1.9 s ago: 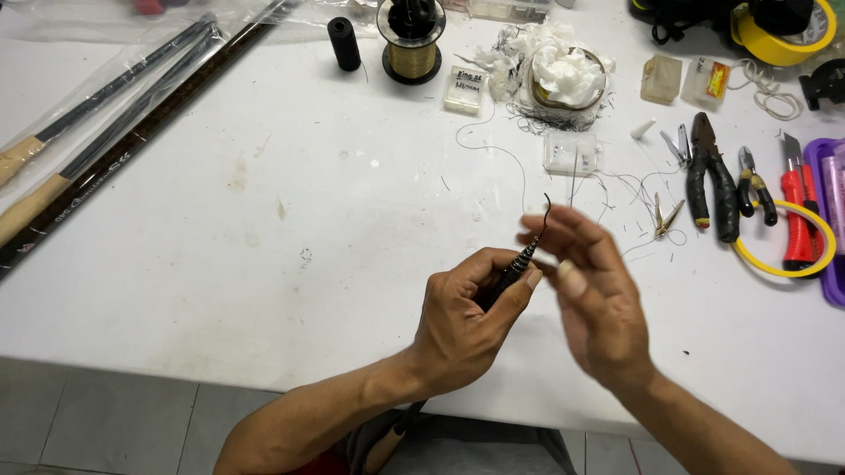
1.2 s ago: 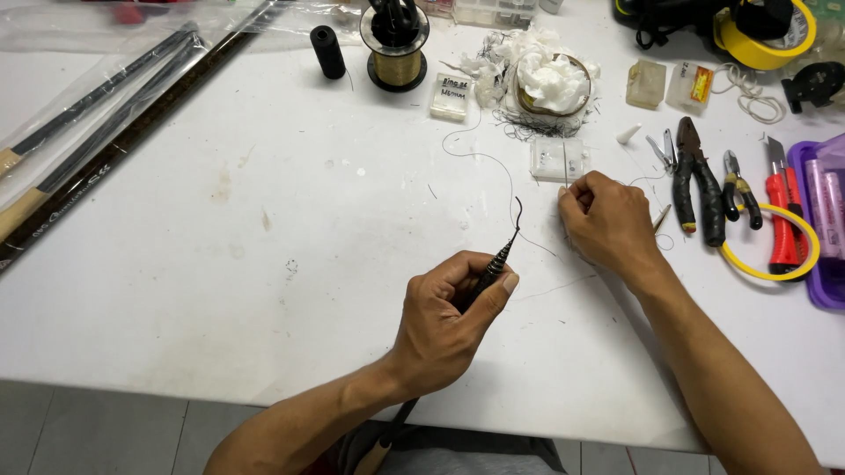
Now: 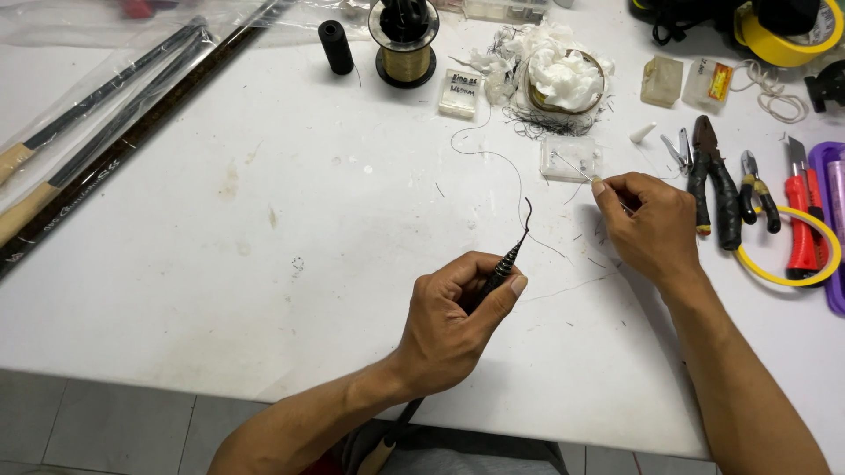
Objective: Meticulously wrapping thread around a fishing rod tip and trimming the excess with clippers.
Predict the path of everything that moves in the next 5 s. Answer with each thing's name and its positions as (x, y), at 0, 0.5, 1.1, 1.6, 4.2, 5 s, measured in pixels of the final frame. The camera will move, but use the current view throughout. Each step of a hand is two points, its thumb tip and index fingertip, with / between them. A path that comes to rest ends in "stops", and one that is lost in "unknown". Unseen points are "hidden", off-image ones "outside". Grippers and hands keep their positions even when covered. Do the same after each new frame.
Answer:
black fishing rod with wooden handle: (445, 359) (440, 361) (438, 361) (440, 361) (447, 345) (441, 341)
long thin needle: (585, 175) (576, 310) (545, 304) (556, 308) (573, 200) (573, 200)
left hand: (521, 281)/(517, 295) (522, 286)/(517, 298) (518, 284)/(517, 296) (520, 286)/(520, 295) (524, 248)/(511, 265) (500, 253)/(496, 254)
right hand: (597, 185)/(602, 198) (615, 322)/(622, 321) (586, 315)/(585, 320) (596, 317)/(597, 323) unknown

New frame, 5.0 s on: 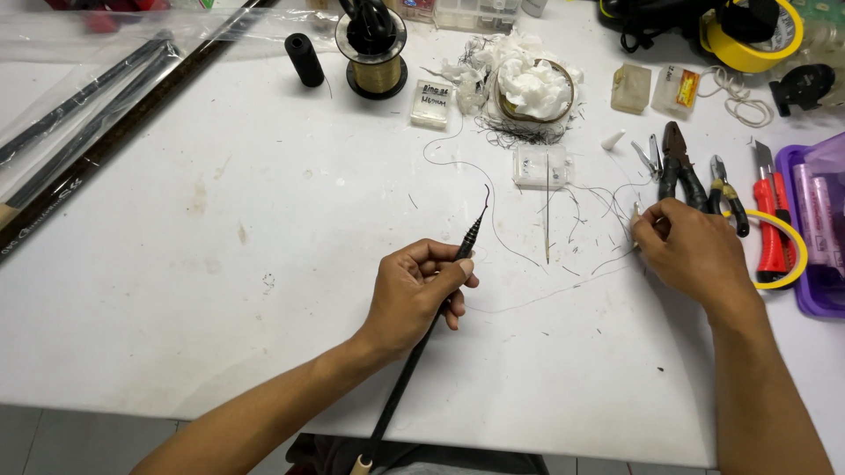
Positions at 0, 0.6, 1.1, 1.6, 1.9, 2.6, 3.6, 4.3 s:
black fishing rod with wooden handle: (415, 356) (381, 290) (283, 287) (293, 312) (293, 320) (300, 335) (297, 328) (311, 310)
gold nail clippers: (636, 227) (679, 226) (587, 304) (566, 310) (559, 310) (550, 312) (556, 309) (561, 295)
left hand: (471, 266)/(469, 266) (464, 268)/(471, 270) (490, 292)/(477, 294) (478, 295)/(484, 296) (448, 297)/(485, 292) (465, 290)/(500, 261) (456, 288)/(490, 281) (468, 268)/(497, 245)
right hand: (639, 219)/(649, 236) (689, 218)/(698, 219) (595, 342)/(634, 299) (558, 340)/(608, 309) (556, 343)/(605, 313) (542, 340)/(588, 322) (558, 337)/(603, 316) (550, 314)/(592, 294)

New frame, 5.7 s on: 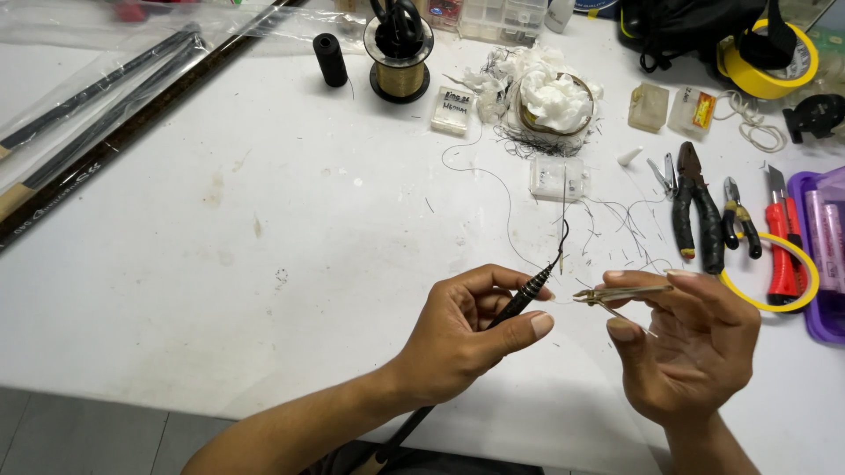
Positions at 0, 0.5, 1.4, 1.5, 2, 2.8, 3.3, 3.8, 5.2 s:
black fishing rod with wooden handle: (442, 389) (442, 391) (442, 392) (442, 392) (441, 394) (422, 383) (418, 389) (445, 413) (459, 405)
gold nail clippers: (618, 298) (579, 335) (566, 339) (566, 340) (569, 335) (680, 299) (726, 284) (692, 314) (692, 314)
left hand: (546, 320)/(547, 297) (544, 324)/(542, 329) (544, 335)/(535, 339) (544, 335)/(535, 339) (544, 333)/(541, 336) (510, 304)/(504, 283) (484, 290)/(508, 283) (521, 345)/(548, 335) (539, 358)/(531, 376)
right hand: (619, 323)/(677, 282) (575, 371)/(637, 356) (564, 364)/(616, 358) (565, 364)/(616, 358) (573, 362)/(630, 348) (607, 312)/(603, 295) (687, 282)/(702, 285) (587, 352)/(557, 293) (559, 334)/(507, 311)

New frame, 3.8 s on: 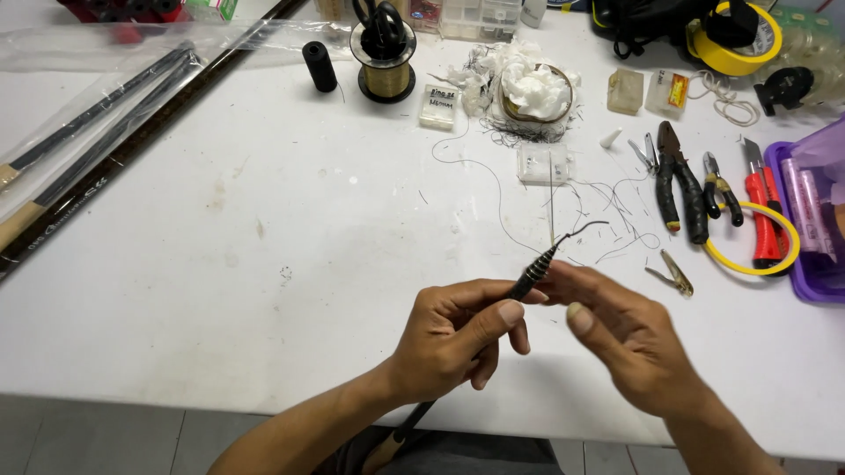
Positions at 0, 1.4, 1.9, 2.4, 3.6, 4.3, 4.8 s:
black fishing rod with wooden handle: (446, 379) (459, 370) (457, 372) (459, 373) (369, 338) (364, 338) (350, 328)
left hand: (512, 309)/(538, 301) (530, 318)/(524, 339) (532, 313)/(528, 297) (525, 312)/(526, 293) (469, 322)/(482, 299) (468, 328)/(483, 305) (469, 318)/(486, 298)
right hand: (575, 314)/(545, 265) (547, 297)/(499, 282) (548, 294)/(501, 275) (548, 293)/(504, 272) (537, 311)/(531, 292) (539, 322)/(540, 301) (537, 323)/(542, 290)

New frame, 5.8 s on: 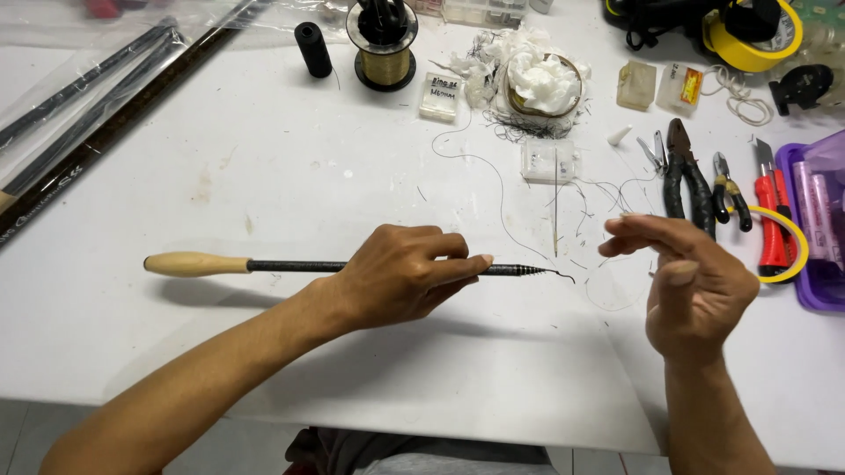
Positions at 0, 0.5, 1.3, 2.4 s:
black fishing rod with wooden handle: (346, 268) (354, 243) (352, 234) (368, 225)
left hand: (473, 273)/(488, 264) (468, 251)/(480, 247) (463, 256)/(474, 231) (500, 417)/(508, 356)
right hand: (678, 268)/(631, 221) (702, 237)/(640, 226) (702, 243)/(626, 230) (733, 247)/(641, 231)

